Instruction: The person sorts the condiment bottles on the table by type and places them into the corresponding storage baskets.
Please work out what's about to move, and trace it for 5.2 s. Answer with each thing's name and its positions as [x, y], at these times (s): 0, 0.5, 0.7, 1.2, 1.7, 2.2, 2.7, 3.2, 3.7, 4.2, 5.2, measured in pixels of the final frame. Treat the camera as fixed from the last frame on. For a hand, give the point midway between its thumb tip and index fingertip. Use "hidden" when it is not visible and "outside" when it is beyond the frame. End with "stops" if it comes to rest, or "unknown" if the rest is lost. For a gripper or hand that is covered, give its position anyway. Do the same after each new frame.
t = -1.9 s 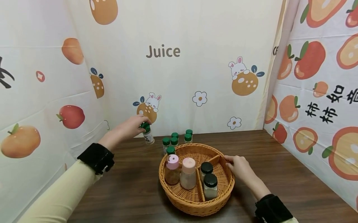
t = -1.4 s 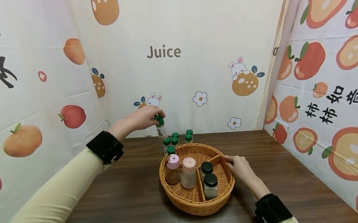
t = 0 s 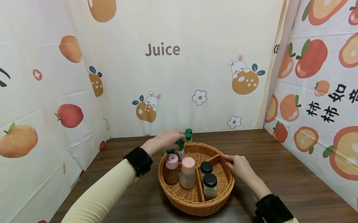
green-capped spice bottle: [164, 152] [164, 152] [164, 152] [164, 152] [164, 152] [164, 152] [165, 144] [162, 146] [165, 132] [176, 137] [177, 146]
left hand: [183, 147] [182, 154] [182, 154] [179, 148] [167, 138] [162, 138] [166, 142] [161, 141] [165, 127] [176, 131] [177, 144]

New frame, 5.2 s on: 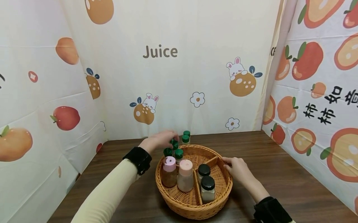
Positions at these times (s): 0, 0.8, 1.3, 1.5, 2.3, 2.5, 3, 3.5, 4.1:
green-capped spice bottle: [171, 143] [171, 143] [171, 143] [171, 143] [169, 144] [166, 145] [161, 144] [171, 135] [190, 144]
left hand: [175, 146] [176, 147] [172, 142] [171, 141] [169, 145] [167, 145] [162, 140] [172, 130] [191, 141]

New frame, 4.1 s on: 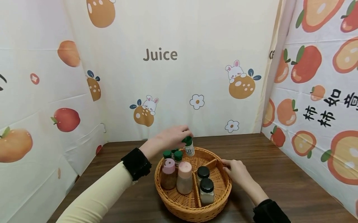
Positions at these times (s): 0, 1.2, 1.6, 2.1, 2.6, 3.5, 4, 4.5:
green-capped spice bottle: [189, 146] [187, 160] stops
green-capped spice bottle: [172, 140] [172, 140] [172, 140] [172, 140] [172, 140] [172, 140] [168, 141] [163, 142]
left hand: [190, 143] [188, 161] [187, 157] [175, 145] [168, 142] [172, 138] [169, 141] [164, 140]

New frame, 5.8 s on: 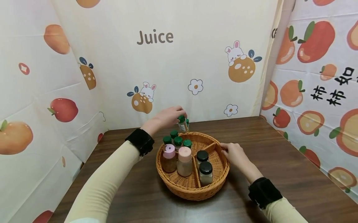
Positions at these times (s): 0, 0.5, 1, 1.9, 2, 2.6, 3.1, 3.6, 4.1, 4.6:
green-capped spice bottle: [183, 125] [182, 135] [184, 137] stops
green-capped spice bottle: [185, 128] [185, 128] [185, 128] [185, 128] [185, 128] [185, 128] [185, 128] [184, 129] [181, 129] [194, 127]
left hand: [183, 121] [185, 135] [186, 138] [185, 133] [184, 131] [183, 128] [185, 129] [186, 129] [183, 128] [196, 124]

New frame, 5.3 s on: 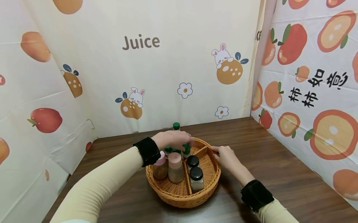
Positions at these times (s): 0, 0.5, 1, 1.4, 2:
green-capped spice bottle: [176, 128] [176, 128] [176, 128] [178, 129] [187, 129]
left hand: [189, 150] [182, 123] [181, 128] [180, 129] [189, 129]

